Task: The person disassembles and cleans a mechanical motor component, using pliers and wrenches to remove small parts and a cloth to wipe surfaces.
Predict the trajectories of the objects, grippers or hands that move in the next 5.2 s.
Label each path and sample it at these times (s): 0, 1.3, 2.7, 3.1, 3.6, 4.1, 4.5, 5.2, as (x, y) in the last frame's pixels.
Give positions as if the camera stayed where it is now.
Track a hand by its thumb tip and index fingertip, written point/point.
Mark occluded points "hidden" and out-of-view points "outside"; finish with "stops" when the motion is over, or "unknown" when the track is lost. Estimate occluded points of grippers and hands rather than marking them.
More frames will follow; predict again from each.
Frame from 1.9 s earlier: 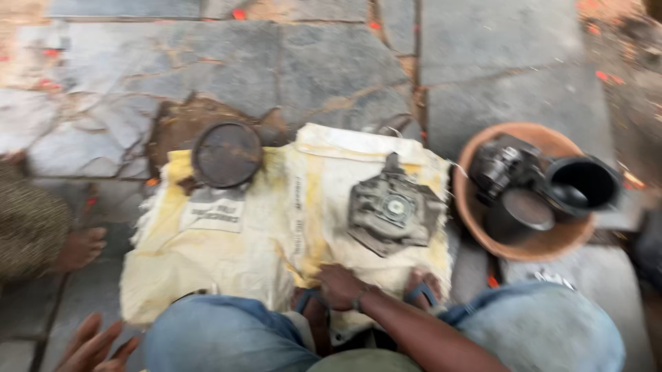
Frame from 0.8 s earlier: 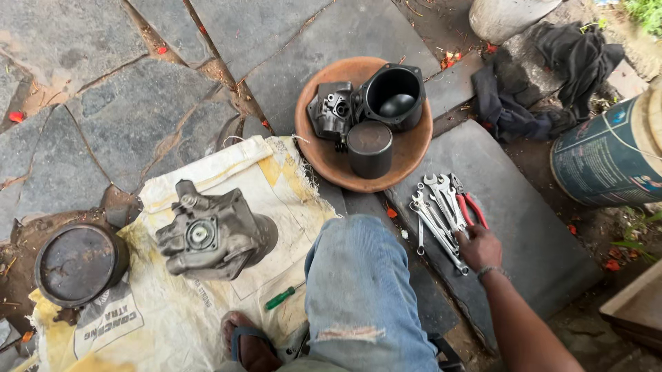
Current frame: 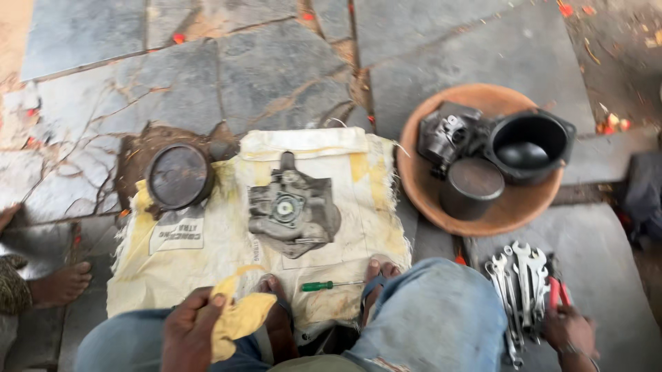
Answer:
small yellow wiping cloth: (238, 315) (266, 284) (253, 236) (259, 233) (262, 238) (258, 239) (258, 239) (244, 258)
red-handled pliers: (558, 287) (240, 244) (186, 233) (194, 230) (195, 232) (206, 229) (510, 218) (539, 358)
grey metal motor housing: (291, 210) (291, 210) (283, 226) (287, 224) (285, 224) (285, 228) (292, 224) (273, 218)
left hand: (219, 298)/(227, 296) (247, 252)/(262, 251) (289, 268)/(252, 198) (296, 267)/(259, 201) (293, 267)/(263, 204) (285, 268)/(261, 203) (287, 263)/(262, 202) (258, 255)/(238, 204)
right hand: (545, 299)/(551, 301) (301, 185)/(284, 191) (221, 211)/(227, 195) (227, 203)/(233, 199) (230, 212)/(232, 210) (245, 201)/(236, 182) outside/(637, 172) outside

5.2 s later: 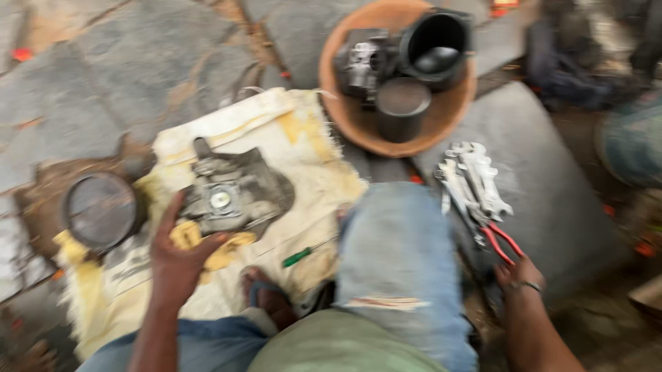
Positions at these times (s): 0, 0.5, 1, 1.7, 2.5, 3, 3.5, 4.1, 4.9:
small yellow wiping cloth: (210, 246) (180, 263) outside outside (221, 343) (170, 271) (244, 302) (192, 219) (190, 219)
black-handled knife: hidden hidden (165, 356) (256, 307) (356, 252) (389, 216) (395, 191) (377, 155) (380, 147)
left hand: (224, 237)/(182, 195) (183, 254)/(142, 216) outside outside (215, 328)/(212, 326) (219, 322)/(202, 284) (248, 301)/(251, 281) (215, 235)/(179, 188) (219, 235)/(181, 185)
right hand: (542, 269)/(522, 260) (480, 205)/(480, 209) (344, 134)/(351, 126) (373, 198)/(369, 181) (301, 311)/(286, 293) (387, 248)/(379, 234) (304, 242)/(298, 244) (246, 189)/(240, 177) (262, 196)/(257, 189)

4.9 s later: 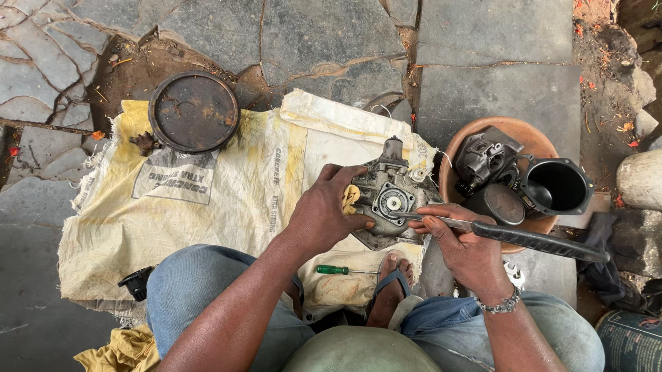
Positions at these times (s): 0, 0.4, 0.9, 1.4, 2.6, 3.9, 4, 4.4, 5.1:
black-handled knife: (499, 234) (501, 236) (496, 246) (492, 235) (484, 255) (468, 252) (468, 248) (475, 235) (465, 243)
right hand: (426, 222)/(419, 212) (427, 224)/(420, 214) (427, 225)/(420, 217) (413, 220)/(406, 213) (404, 230)/(399, 218) (402, 207)/(397, 194) (399, 207)/(395, 195) (398, 212)/(391, 202) (401, 203)/(398, 191)

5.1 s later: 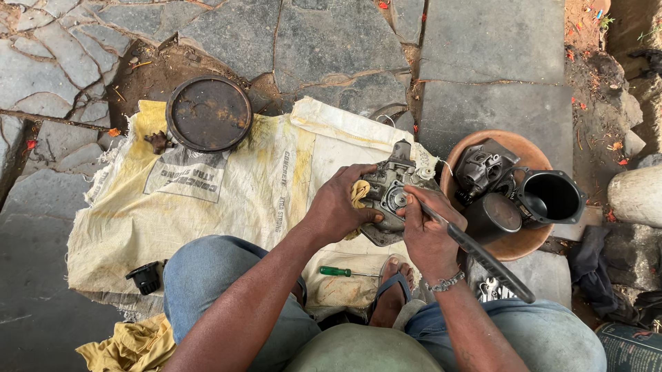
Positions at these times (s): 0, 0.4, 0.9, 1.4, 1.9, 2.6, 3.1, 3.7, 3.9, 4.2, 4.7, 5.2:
small yellow wiping cloth: (360, 193) (357, 191) (360, 192) (377, 247) (377, 266) (402, 249) (378, 209) (374, 219) (374, 219) (375, 220) (377, 212) (344, 222)
black-handled knife: (465, 244) (465, 244) (484, 246) (481, 282) (499, 286) (456, 296) (440, 292) (453, 273) (473, 286) (500, 216) (518, 233) (472, 319)
left hand: (378, 219)/(373, 166) (376, 219)/(371, 165) (378, 222)/(371, 164) (388, 249)/(388, 232) (396, 252)/(396, 252) (401, 260)/(401, 239) (390, 219)/(372, 174) (386, 229)/(365, 190) (390, 227)/(358, 176) (395, 221)/(359, 184) (389, 223)/(375, 166) (408, 267)/(418, 233)
right hand: (409, 198)/(406, 187) (402, 204)/(398, 193) (415, 214)/(409, 206) (407, 253)/(401, 241) (471, 276)/(461, 261) (432, 245)/(438, 238) (429, 255)/(431, 243) (431, 247)/(427, 233) (442, 246)/(442, 234) (488, 196)/(475, 186) (499, 210)/(486, 201) (434, 290)/(430, 279)

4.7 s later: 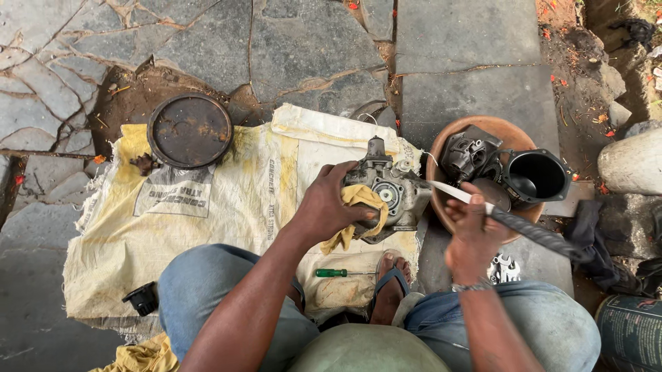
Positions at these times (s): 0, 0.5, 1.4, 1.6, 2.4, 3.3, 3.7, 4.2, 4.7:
small yellow wiping cloth: (358, 210) (326, 222) (349, 187) (356, 189) stops
black-handled knife: (496, 215) (458, 304) (456, 268) (456, 269) (449, 268) (415, 226) (459, 271) (420, 223) (416, 223)
left hand: (370, 218)/(352, 164) (392, 260)/(398, 226) (377, 220)/(336, 155) (385, 230)/(352, 154) (381, 226)/(364, 164) (384, 222)/(362, 161) stops
right hand: (476, 195)/(464, 188) (419, 280)/(415, 269) (434, 247)/(426, 216) (433, 246)/(424, 216) (429, 244)/(421, 216) (421, 246)/(414, 216) (429, 235)/(425, 210) (421, 242)/(414, 212) (418, 240)/(413, 210)

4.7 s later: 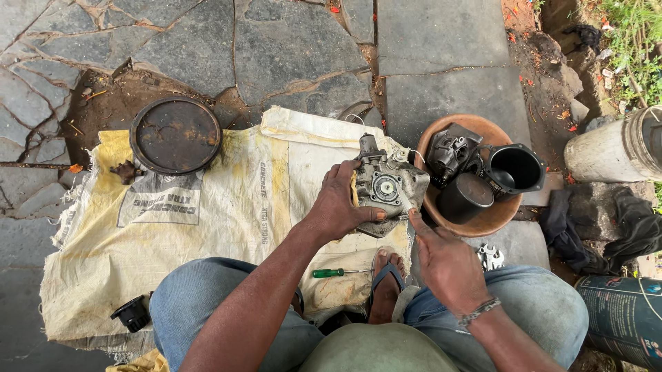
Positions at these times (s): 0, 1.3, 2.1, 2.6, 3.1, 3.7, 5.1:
small yellow wiping cloth: (354, 190) (358, 193) (357, 192) (346, 210) (334, 229) stops
black-handled knife: (416, 222) (415, 263) (420, 262) (430, 248) (425, 216) (422, 217) (416, 211)
left hand: (384, 220)/(357, 163) (386, 224)/(361, 164) (386, 228)/(356, 157) (365, 200)/(354, 167) (377, 185)/(380, 174) (378, 183)/(378, 178) (372, 183)/(374, 175)
right hand: (418, 239)/(412, 210) (400, 218)/(394, 223) (405, 223)/(396, 227) (412, 220)/(404, 222) (417, 215)/(415, 216) (416, 225)/(418, 226) (392, 202)/(391, 199)

